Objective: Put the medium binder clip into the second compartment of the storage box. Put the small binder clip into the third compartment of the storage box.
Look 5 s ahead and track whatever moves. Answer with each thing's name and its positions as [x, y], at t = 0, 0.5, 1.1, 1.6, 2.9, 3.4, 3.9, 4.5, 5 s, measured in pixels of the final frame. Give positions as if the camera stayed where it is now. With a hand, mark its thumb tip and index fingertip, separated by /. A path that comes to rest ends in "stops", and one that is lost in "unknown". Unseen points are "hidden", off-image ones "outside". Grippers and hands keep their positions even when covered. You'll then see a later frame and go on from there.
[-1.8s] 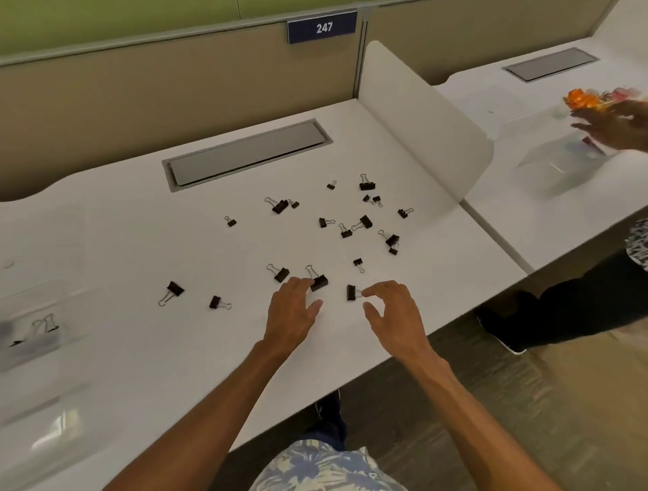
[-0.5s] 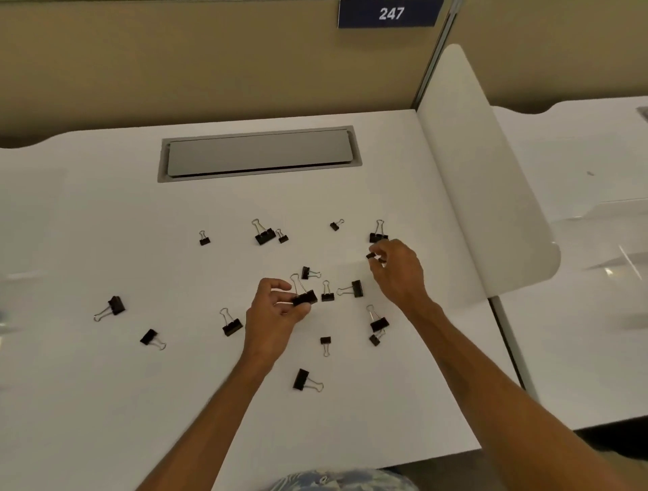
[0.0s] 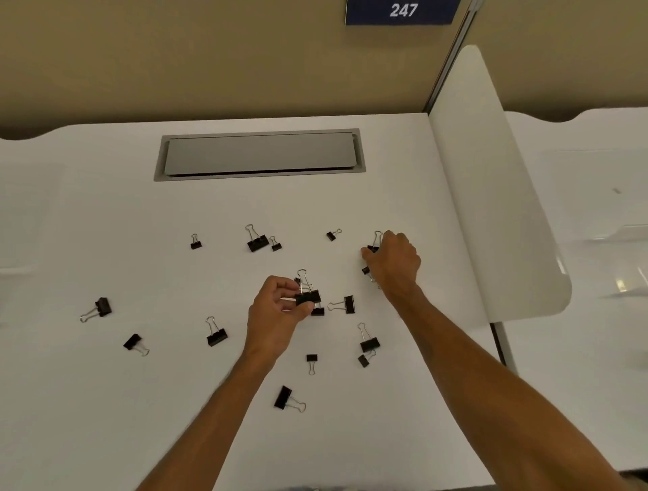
medium black binder clip: [308, 296] [292, 311] [190, 379] outside outside outside outside stops
medium black binder clip: [374, 247] [354, 278] [242, 356] outside outside outside outside outside outside
left hand: [315, 304]/[298, 289] [288, 319]/[292, 311] [172, 401]/[181, 381] outside outside outside outside outside outside
right hand: [366, 248]/[385, 249] [367, 276]/[350, 276] [252, 351]/[231, 353] outside outside outside outside outside [31, 441]/[35, 426]

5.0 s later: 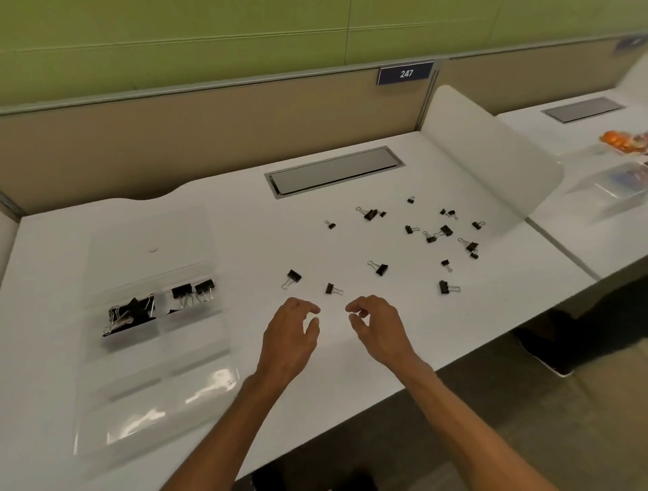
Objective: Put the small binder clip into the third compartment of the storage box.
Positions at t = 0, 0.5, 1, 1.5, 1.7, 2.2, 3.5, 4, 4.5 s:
medium black binder clip: [371, 215] [371, 215] [371, 215] [371, 215] [373, 216] [394, 215] [374, 284] [258, 304] [206, 273]
left hand: [317, 316]/[318, 306] [428, 333]/[426, 320] [425, 272]/[427, 263] [375, 222]/[375, 204] [368, 217]/[375, 202] [404, 218]/[394, 207] [346, 321]/[336, 311] [212, 332]/[207, 321] [175, 313]/[170, 302]
right hand: [353, 314]/[347, 309] [484, 328]/[475, 319] [486, 271]/[479, 266] [454, 233]/[448, 229] [452, 230]/[446, 226] [442, 223]/[437, 221] [382, 287]/[372, 275] [261, 303]/[260, 297] [211, 274]/[207, 267]

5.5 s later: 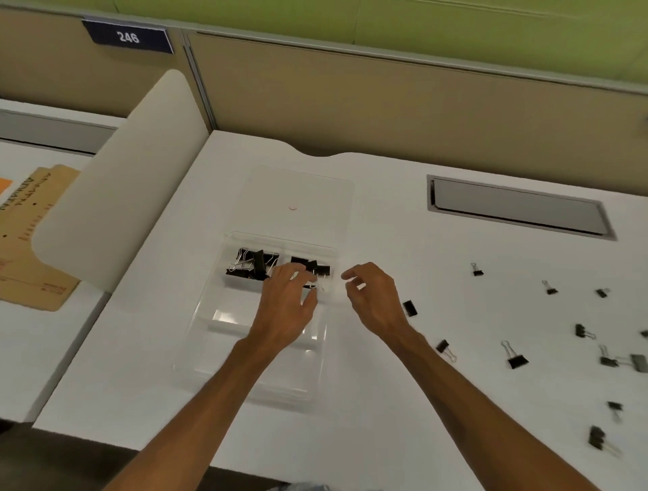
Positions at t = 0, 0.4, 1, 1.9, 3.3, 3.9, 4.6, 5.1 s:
small black binder clip: [409, 309] [409, 309] [409, 309] [440, 323] [278, 346] [224, 306] [236, 288] [233, 288]
small black binder clip: [517, 361] [517, 361] [517, 361] [519, 361] [332, 343] [261, 305] [253, 299] [253, 299]
left hand: [312, 290]/[313, 279] [380, 321]/[383, 311] [432, 333]/[421, 300] [459, 331]/[447, 322] [275, 356]/[274, 344] [212, 316]/[211, 307] [220, 288]/[225, 286] [228, 296]/[237, 289]
right hand: [353, 283]/[345, 279] [426, 341]/[418, 335] [508, 386]/[499, 381] [525, 370]/[537, 353] [338, 359]/[330, 344] [263, 317]/[261, 304] [255, 304]/[251, 295] [276, 304]/[272, 299]

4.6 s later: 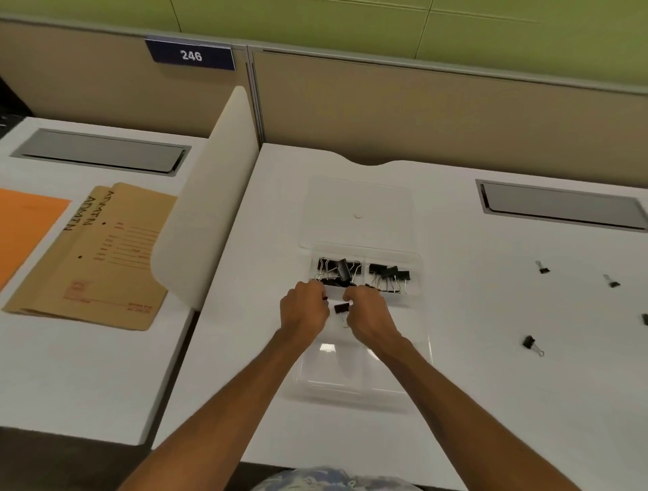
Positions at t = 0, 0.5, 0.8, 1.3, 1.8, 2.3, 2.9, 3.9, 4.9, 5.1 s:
small black binder clip: outside outside outside outside outside outside outside outside [635, 448] [589, 463]
left hand: [321, 299]/[323, 296] [340, 305]/[345, 298] [415, 332]/[415, 321] [619, 449]/[606, 426] outside outside outside outside outside outside
right hand: [358, 312]/[350, 304] [390, 311]/[382, 306] [455, 340]/[447, 333] outside/[644, 449] outside outside outside outside outside outside/[608, 464]

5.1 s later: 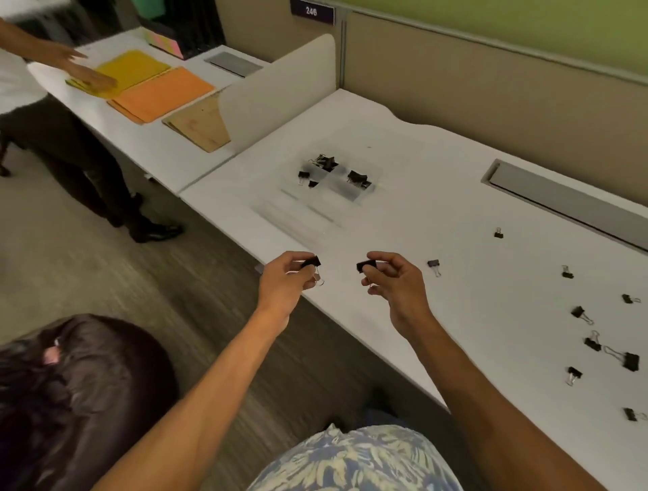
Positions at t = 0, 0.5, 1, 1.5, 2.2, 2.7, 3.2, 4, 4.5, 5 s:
small black binder clip: [311, 262] [277, 211] [285, 180] [298, 168] [295, 176] [293, 182] stops
small black binder clip: [366, 265] [313, 210] [307, 179] [306, 180] [302, 186] [302, 186] [302, 186] hidden hidden hidden
left hand: [312, 270]/[315, 259] [274, 211]/[272, 201] [276, 170]/[280, 165] [293, 163]/[294, 158] [292, 162]/[297, 164] [314, 170]/[324, 165] [370, 247]/[386, 227] [503, 347]/[522, 327] [567, 346]/[578, 326] [590, 347]/[591, 320]
right hand: [365, 271]/[369, 257] [314, 208]/[317, 200] [311, 178]/[310, 171] [310, 171]/[308, 167] [315, 170]/[312, 169] [334, 184]/[333, 182] [398, 270]/[399, 271] [556, 409]/[560, 406] [620, 396]/[621, 391] [639, 378]/outside

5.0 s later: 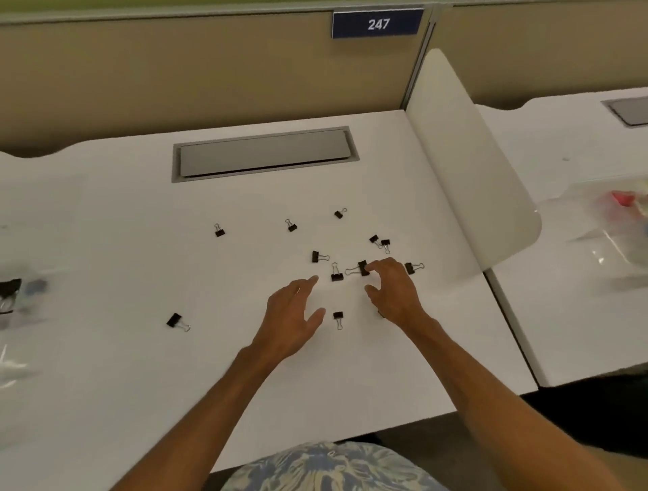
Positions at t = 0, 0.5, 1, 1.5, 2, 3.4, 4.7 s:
small black binder clip: [363, 267] [363, 269] [349, 271] [236, 332] [76, 427] outside hidden
left hand: [323, 306]/[313, 276] [326, 295]/[310, 270] [314, 302]/[297, 278] [184, 394]/[160, 366] outside outside outside
right hand: [369, 287]/[368, 269] [370, 272]/[358, 261] [342, 283]/[339, 271] [234, 352]/[233, 338] [68, 450]/[40, 447] outside [42, 396]/[34, 389]

